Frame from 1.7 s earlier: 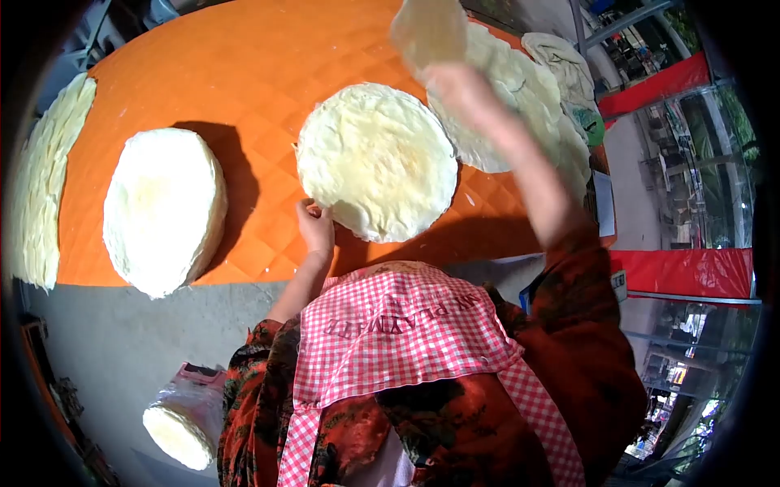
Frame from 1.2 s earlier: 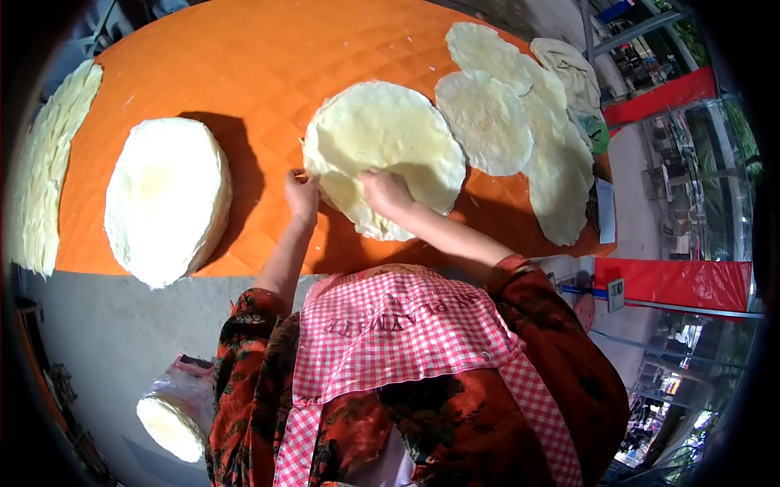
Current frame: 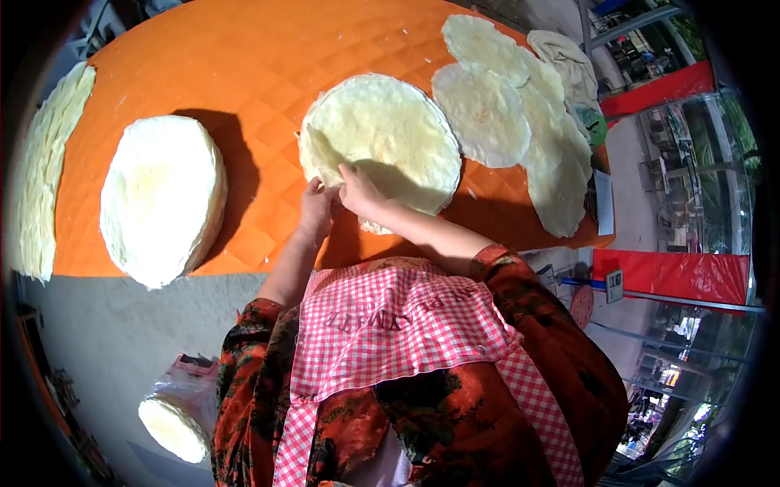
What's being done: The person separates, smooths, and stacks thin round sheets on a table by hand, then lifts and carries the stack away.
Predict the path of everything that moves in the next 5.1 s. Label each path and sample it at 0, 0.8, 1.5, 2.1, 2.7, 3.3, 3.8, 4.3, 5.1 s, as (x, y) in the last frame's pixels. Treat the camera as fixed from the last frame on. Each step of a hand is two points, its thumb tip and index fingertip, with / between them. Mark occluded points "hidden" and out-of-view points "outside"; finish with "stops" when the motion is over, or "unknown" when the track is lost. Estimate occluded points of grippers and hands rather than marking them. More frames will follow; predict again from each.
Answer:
thin stack of round pale sheets: (380, 149) (380, 148) (383, 142) (380, 139) (376, 135) (377, 136) (408, 69) (371, 141) (337, 157)
left hand: (336, 187)/(335, 177) (329, 190)/(334, 187) (307, 186)/(312, 185) (323, 191)/(324, 187) (328, 183)/(324, 174) (326, 180)/(329, 176) (326, 183)/(328, 178) (331, 184)/(336, 181) (291, 196)/(295, 193)
right hand: (343, 182)/(343, 168) (345, 185)/(351, 191) (418, 80)/(410, 85) (382, 166)/(371, 165) (354, 181)/(348, 174) (373, 148)/(369, 151) (396, 123)/(395, 129) (353, 197)/(351, 189) (409, 172)/(400, 163)

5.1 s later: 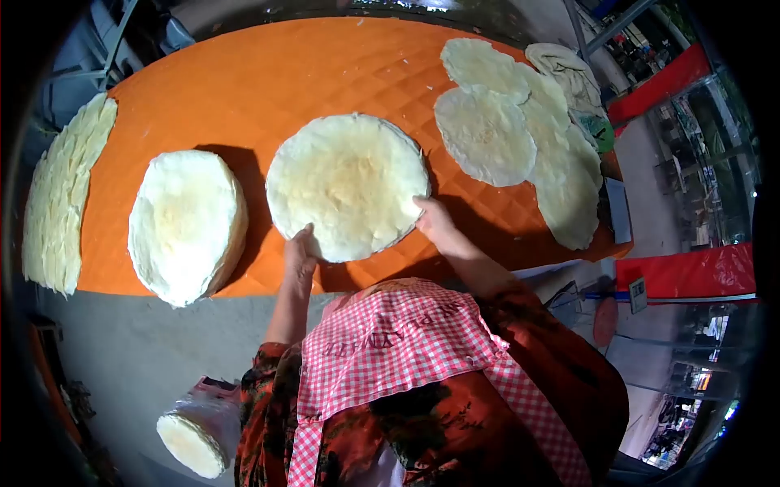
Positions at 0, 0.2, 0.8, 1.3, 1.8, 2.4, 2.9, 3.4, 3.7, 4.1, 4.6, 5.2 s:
thin stack of round pale sheets: (347, 186) (348, 188) (352, 180) (358, 186) (339, 184) (325, 203) (332, 219) (331, 226) (301, 209) (158, 225) (168, 231) (175, 226)
left hand: (306, 224)/(310, 221) (300, 225)/(301, 222) (297, 208)/(301, 206) (309, 232)/(321, 226) (278, 183)/(286, 173) (305, 258)/(308, 256) (294, 273)/(294, 267) (296, 268)/(287, 251) (230, 226)/(230, 204) (104, 226)/(112, 217) (129, 258)/(127, 251) (137, 261)/(144, 264)
right hand: (416, 196)/(407, 189) (421, 148)/(415, 158) (397, 143)/(399, 145) (410, 153)/(402, 154) (409, 196)/(401, 188) (356, 258)/(348, 255) (379, 174)/(376, 176) (397, 191)/(392, 194) (391, 183)/(384, 174) (203, 225)/(208, 214) (207, 252)/(217, 260) (207, 200)/(229, 204)

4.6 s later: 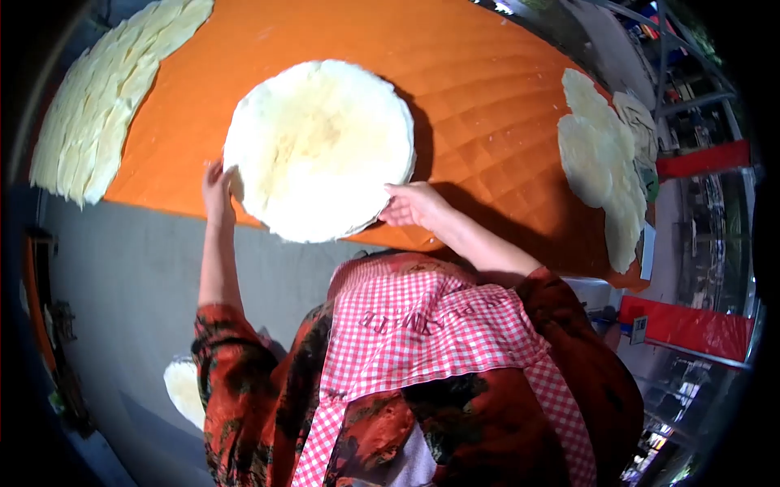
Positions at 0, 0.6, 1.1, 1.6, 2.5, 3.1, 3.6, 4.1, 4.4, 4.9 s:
thin stack of round pale sheets: (319, 149) (323, 146) (326, 146) (327, 144) (327, 145) (366, 150) (562, 330) (549, 409) (547, 424) (530, 414)
thick stack of round white sheets: (322, 156) (323, 153) (323, 152) (323, 150) (321, 155) (352, 150) (554, 318) (540, 404) (538, 420) (523, 411)
left hand: (230, 168)/(224, 158) (246, 174)/(243, 180) (247, 166)/(260, 167) (244, 163)/(258, 164) (243, 167)/(256, 170) (287, 133)/(294, 138) (574, 263)/(561, 260) (578, 378)/(572, 379) (576, 411)/(571, 412) (554, 405)/(550, 404)
right hand: (388, 188)/(387, 200) (389, 132)/(397, 145) (394, 127)/(386, 133) (400, 126)/(387, 135) (397, 115)/(389, 122) (442, 156)/(425, 156) (566, 379)/(564, 366) (525, 443)/(523, 434) (514, 449)/(511, 443) (501, 433)/(499, 430)

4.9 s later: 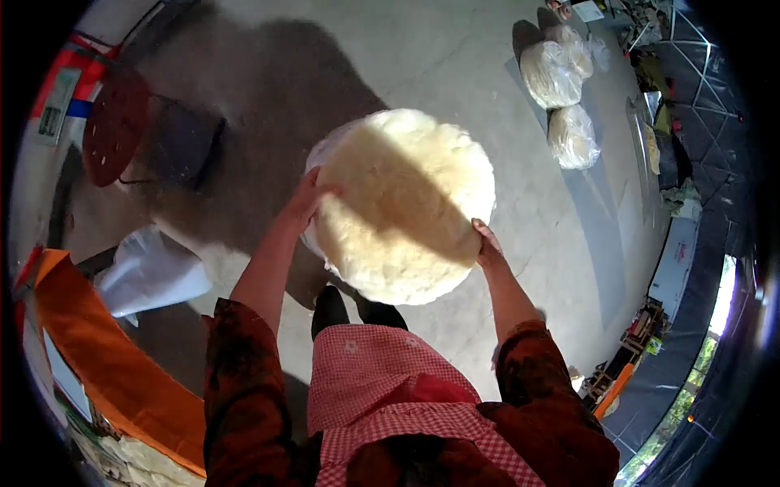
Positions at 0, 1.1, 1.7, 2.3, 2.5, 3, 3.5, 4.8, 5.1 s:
thin round pale sheet: outside outside outside outside outside outside (194, 483) outside (173, 445)
left hand: (345, 189)/(341, 171) outside outside outside outside outside outside outside outside
right hand: (477, 225)/(469, 223) outside outside outside outside outside outside/(158, 485) unknown

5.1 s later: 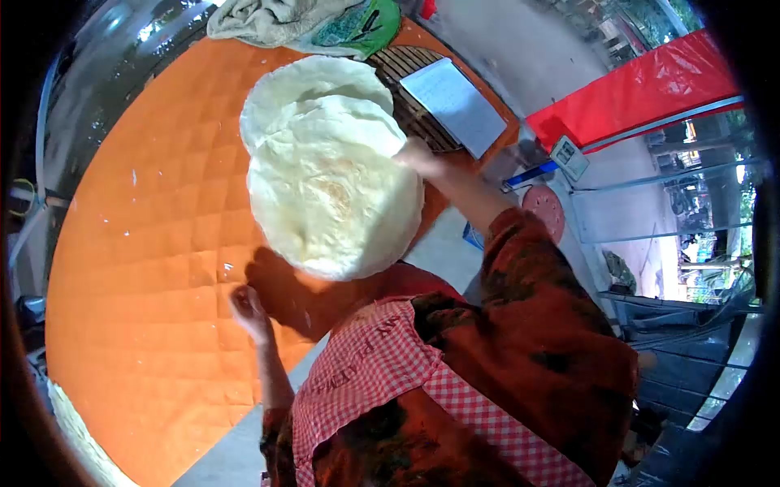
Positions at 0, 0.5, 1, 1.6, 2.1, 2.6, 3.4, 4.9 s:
thin round pale sheet: (334, 191) (343, 174) (320, 119) (257, 91) (222, 265) (220, 265) (170, 241) (216, 268)
thin round pale sheet: (314, 97) (314, 97) (317, 114) hidden hidden hidden hidden hidden
left hand: (247, 291)/(245, 288) (315, 299)/(309, 297) (305, 303)/(303, 303) (303, 307)/(301, 305) (218, 338)/(235, 302) (240, 335)/(248, 317) (263, 319)/(244, 316) (243, 321)/(244, 313)
right hand: (387, 150)/(389, 144) (361, 126)/(356, 114) (372, 94)/(379, 86) (263, 18)/(264, 14) (284, 286)/(283, 292) (264, 324)/(239, 304) (169, 215)/(175, 211) (284, 300)/(263, 280)

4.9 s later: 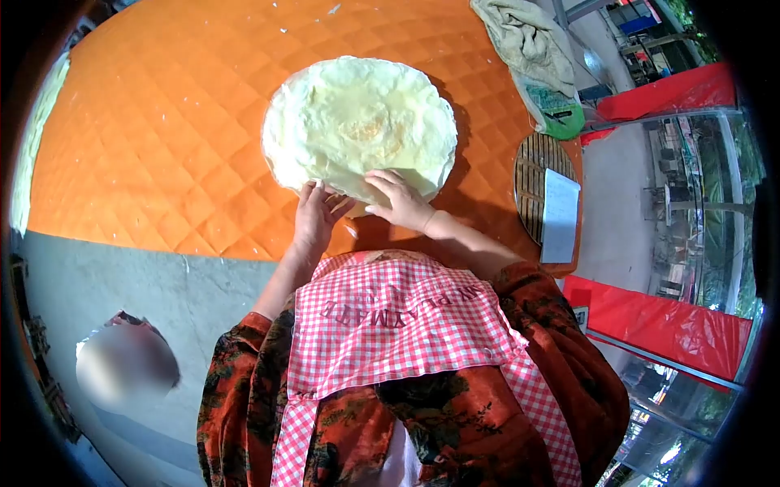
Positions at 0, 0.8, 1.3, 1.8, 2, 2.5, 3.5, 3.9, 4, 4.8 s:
thin round pale sheet: (360, 129) (374, 42) (357, 128) (355, 73) (344, 72) (348, 128) (368, 132) (365, 126) (364, 128) (359, 122)
left hand: (323, 184)/(327, 180) (334, 193)/(332, 182) (334, 193)/(334, 180) (297, 184)/(290, 185) (300, 187)/(299, 194) (305, 186)/(309, 189) (323, 199)/(314, 189) (333, 194)/(331, 186) (335, 194)/(333, 183) (316, 184)/(306, 178)
right hand: (369, 208)/(370, 178) (437, 67)/(421, 59) (374, 182)/(370, 175) (418, 98)/(410, 94) (385, 131)/(373, 123) (342, 199)/(341, 181) (399, 180)/(385, 173) (374, 189)/(369, 175) (375, 197)/(366, 170) (378, 170)/(363, 163)

